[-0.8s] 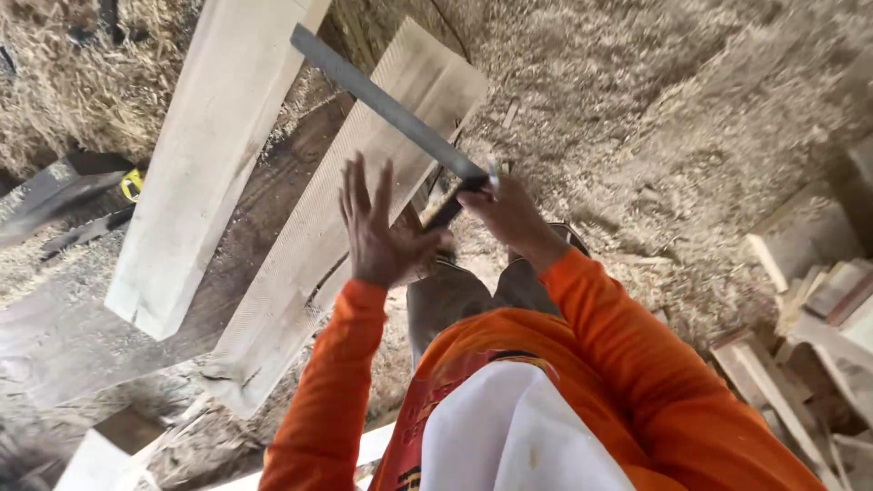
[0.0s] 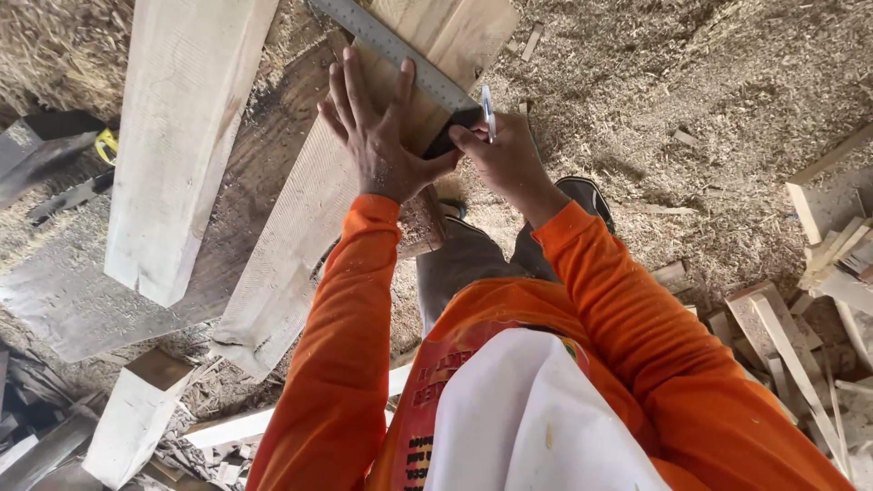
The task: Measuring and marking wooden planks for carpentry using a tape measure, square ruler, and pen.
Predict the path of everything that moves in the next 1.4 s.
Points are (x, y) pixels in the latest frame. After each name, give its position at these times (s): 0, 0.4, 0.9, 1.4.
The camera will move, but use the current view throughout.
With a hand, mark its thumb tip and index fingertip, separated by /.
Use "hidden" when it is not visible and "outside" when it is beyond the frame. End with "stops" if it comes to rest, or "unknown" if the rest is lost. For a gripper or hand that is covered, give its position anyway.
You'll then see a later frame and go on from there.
white ballpoint pen: (488, 115) (545, 116) (426, 15) (416, 24)
right hand: (454, 131)/(458, 148) (543, 86)/(509, 112) (393, 18)/(393, 6) (392, 34)/(393, 24)

